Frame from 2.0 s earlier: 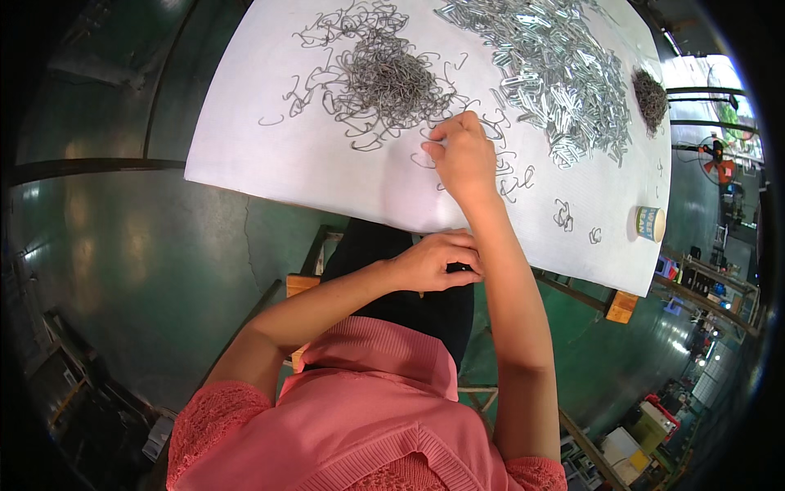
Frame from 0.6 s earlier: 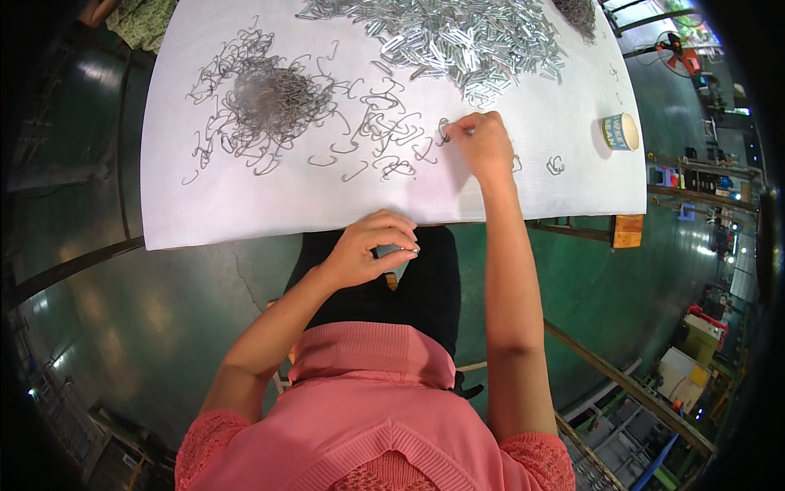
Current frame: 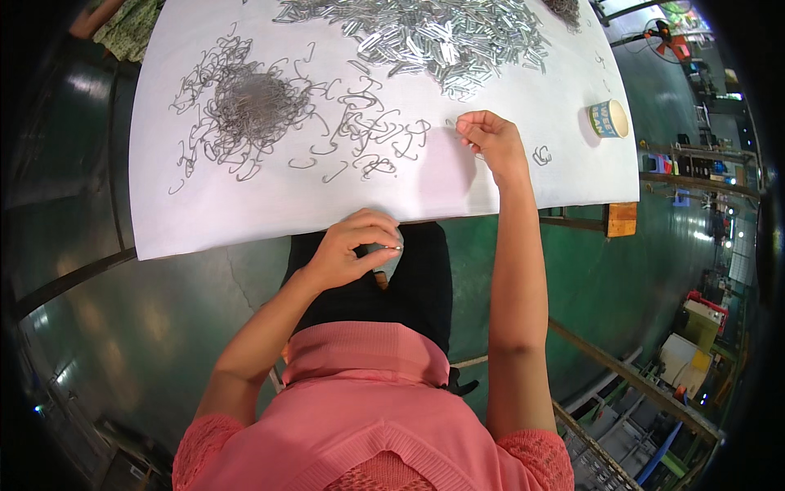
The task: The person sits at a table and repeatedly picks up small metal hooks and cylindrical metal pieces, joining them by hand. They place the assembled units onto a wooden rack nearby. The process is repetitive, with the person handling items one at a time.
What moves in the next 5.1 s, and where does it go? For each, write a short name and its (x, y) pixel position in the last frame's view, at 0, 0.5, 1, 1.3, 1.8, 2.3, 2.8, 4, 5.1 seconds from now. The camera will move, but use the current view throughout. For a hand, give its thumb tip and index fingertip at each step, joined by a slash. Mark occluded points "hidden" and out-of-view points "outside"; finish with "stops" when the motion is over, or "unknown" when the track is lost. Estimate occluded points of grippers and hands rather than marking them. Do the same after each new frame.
chain of linked hooks and metal pieces: (397, 248) (394, 247) (397, 248) (397, 249) (404, 249) (403, 250) (403, 250) (405, 246) (431, 238)
small wire hook: hidden hidden hidden hidden hidden hidden hidden (362, 135) (438, 243)
left hand: (391, 255)/(395, 248) (390, 253)/(393, 245) (393, 254)/(396, 246) (395, 257)/(399, 249) (401, 258)/(402, 251) (400, 258)/(400, 252) (401, 258)/(401, 250) (402, 255)/(400, 248) (421, 244)/(426, 234)
right hand: (458, 125)/(458, 123) (438, 165)/(445, 136) (454, 163)/(462, 137) (369, 158)/(363, 138) (374, 142)/(361, 128) (356, 116)/(351, 108) (373, 103)/(374, 98) (368, 129)/(369, 126) (452, 227)/(445, 230)

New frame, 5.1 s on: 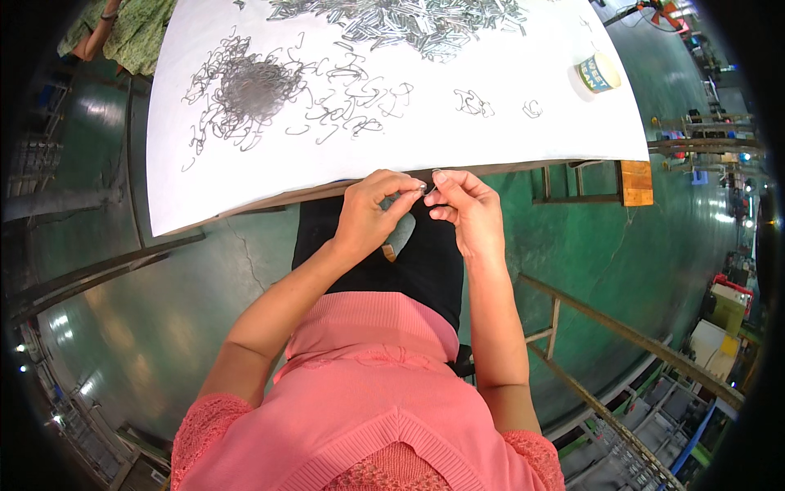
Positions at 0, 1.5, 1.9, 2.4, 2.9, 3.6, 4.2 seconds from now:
chain of linked hooks and metal pieces: (422, 188) (423, 185) (411, 187) (416, 195) (416, 202) (420, 182) (455, 182)
small wire hook: (429, 191) (438, 178) (438, 177) hidden hidden hidden hidden
small wire hook: hidden hidden hidden (409, 93) (402, 99) (453, 134) (482, 170)
left hand: (412, 194)/(417, 185) (442, 161)/(441, 156) (433, 172)/(433, 167) (408, 204)/(409, 194) (408, 213)/(409, 200) (419, 192)/(419, 182) (441, 194)/(443, 183)
right hand: (441, 172)/(436, 179) (445, 182)/(453, 178) (434, 185)/(450, 182) (432, 110)/(434, 110) (412, 101)/(417, 99) (455, 140)/(470, 137) (479, 180)/(499, 191)

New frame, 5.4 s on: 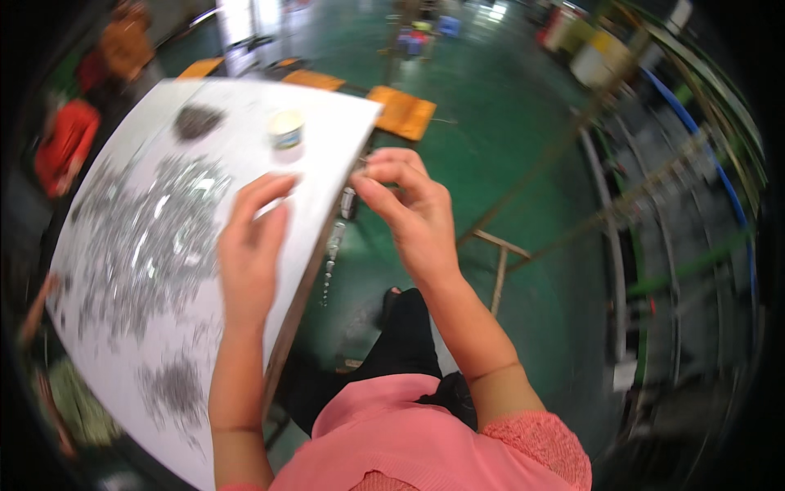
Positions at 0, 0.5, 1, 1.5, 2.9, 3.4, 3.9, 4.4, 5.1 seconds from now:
chain of linked hooks and metal pieces: (340, 227) (557, 141) (639, 177) (675, 179) hidden hidden hidden hidden hidden
left hand: (283, 208)/(290, 185) (250, 219)/(257, 200) (295, 218)/(301, 213) (337, 202)/(340, 201) (373, 199)/(376, 199) (396, 199)/(398, 200) (392, 199)/(396, 199) (388, 199)/(392, 199) (369, 205)/(371, 205)
right hand: (362, 186)/(361, 180) (633, 69)/(627, 65) (685, 118)/(684, 121) (717, 129)/(718, 133) (599, 246)/(597, 248) (575, 232)/(578, 234) (576, 217)/(577, 221) (578, 232)/(578, 236) (583, 232)/(582, 234)

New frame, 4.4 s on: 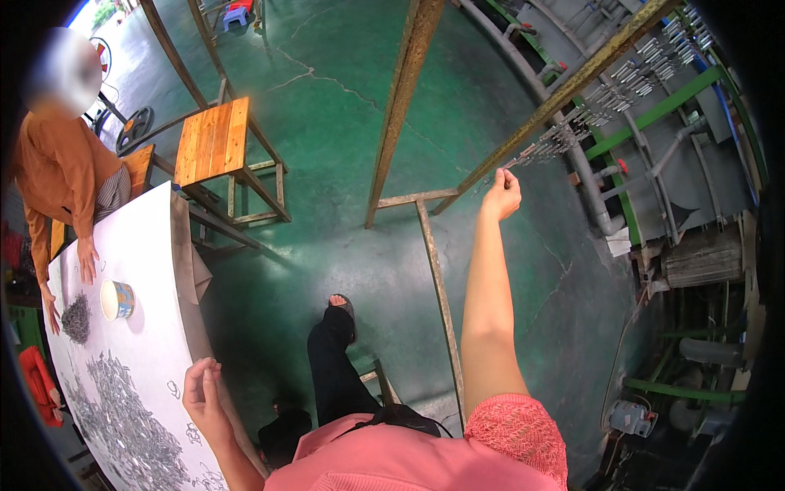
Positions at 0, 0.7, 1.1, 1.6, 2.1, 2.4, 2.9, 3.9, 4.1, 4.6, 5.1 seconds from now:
chain of linked hooks and metal pieces: (491, 179) (488, 192) (364, 244) outside outside outside outside (252, 486) (254, 489) outside outside
shiny oblong metal piece: hidden hidden hidden hidden hidden (194, 488) (194, 488) (185, 480) outside outside hidden
left hand: (206, 371)/(211, 361) (197, 391)/(200, 382) (210, 449)/(204, 438) outside outside outside (215, 468)/(196, 467) (193, 473)/(188, 470) (233, 487)/(228, 482) outside outside
right hand: (500, 170)/(502, 172) (504, 178)/(505, 179) (396, 223)/(396, 215) outside outside outside outside (254, 484)/(253, 484) (257, 487)/(256, 486) (260, 490)/(258, 490) (246, 477)/(240, 475)

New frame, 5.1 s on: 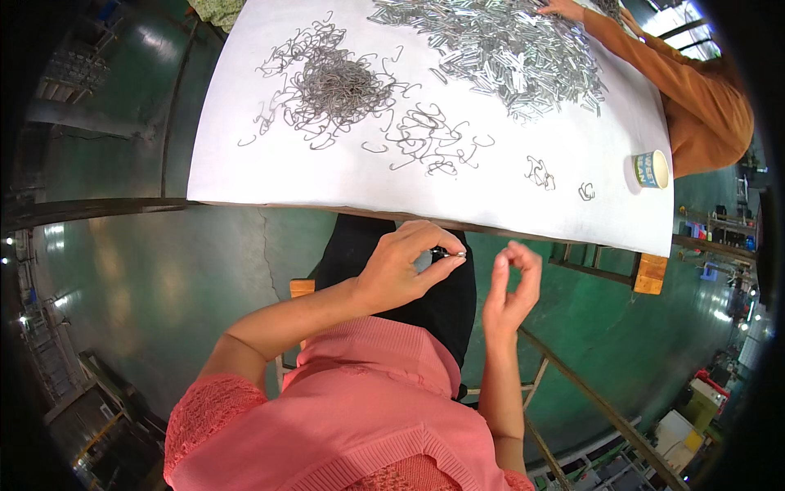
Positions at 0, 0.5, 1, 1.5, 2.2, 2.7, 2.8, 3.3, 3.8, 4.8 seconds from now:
chain of linked hooks and metal pieces: (449, 254) (435, 249) (434, 251) stops
tangled clump of dark wire hooks: (336, 87) (336, 87) (336, 87) (336, 87) (333, 73) (338, 64) stops
left hand: (455, 260)/(456, 250) (431, 255)/(432, 245) (428, 256)/(431, 245) (429, 258)/(431, 247) (435, 264)/(433, 255) (431, 260)/(427, 251) (431, 261)/(427, 252) (431, 267)/(427, 258) (432, 265)/(430, 256) (435, 263)/(433, 255)
right hand: (500, 255)/(506, 246) (441, 148)/(461, 86) (428, 147)/(429, 141) (444, 134)/(431, 124) (354, 62)/(343, 43) (358, 113)/(356, 106) (357, 117)/(355, 110) (372, 133)/(377, 128) (396, 119)/(399, 117) (384, 134)/(386, 129)

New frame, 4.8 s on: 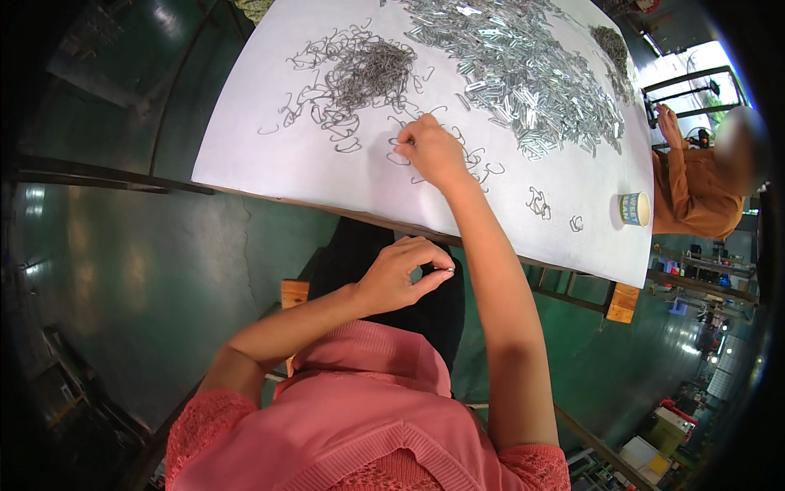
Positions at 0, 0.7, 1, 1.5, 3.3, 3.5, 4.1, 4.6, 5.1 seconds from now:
chain of linked hooks and metal pieces: (449, 270) (452, 274) (452, 270) (440, 264) (467, 269) (459, 256) (482, 267) (481, 265) (489, 269)
small wire hook: hidden hidden (411, 149) (472, 183) hidden hidden (499, 263) (510, 278) (511, 269)
left hand: (446, 276)/(446, 269) (449, 279)/(450, 272) (448, 276)/(449, 267) (442, 270)/(442, 262) (460, 271)/(466, 263) (457, 262)/(462, 253) (478, 274)/(485, 265) (483, 273)/(488, 266) (484, 273)/(499, 260)
right hand: (403, 148)/(405, 144) (405, 150)/(412, 143) (406, 153)/(413, 147) (473, 185)/(480, 186) (573, 367)/(571, 342) (541, 351)/(550, 331) (497, 271)/(504, 259) (518, 280)/(515, 275) (513, 272)/(507, 268)

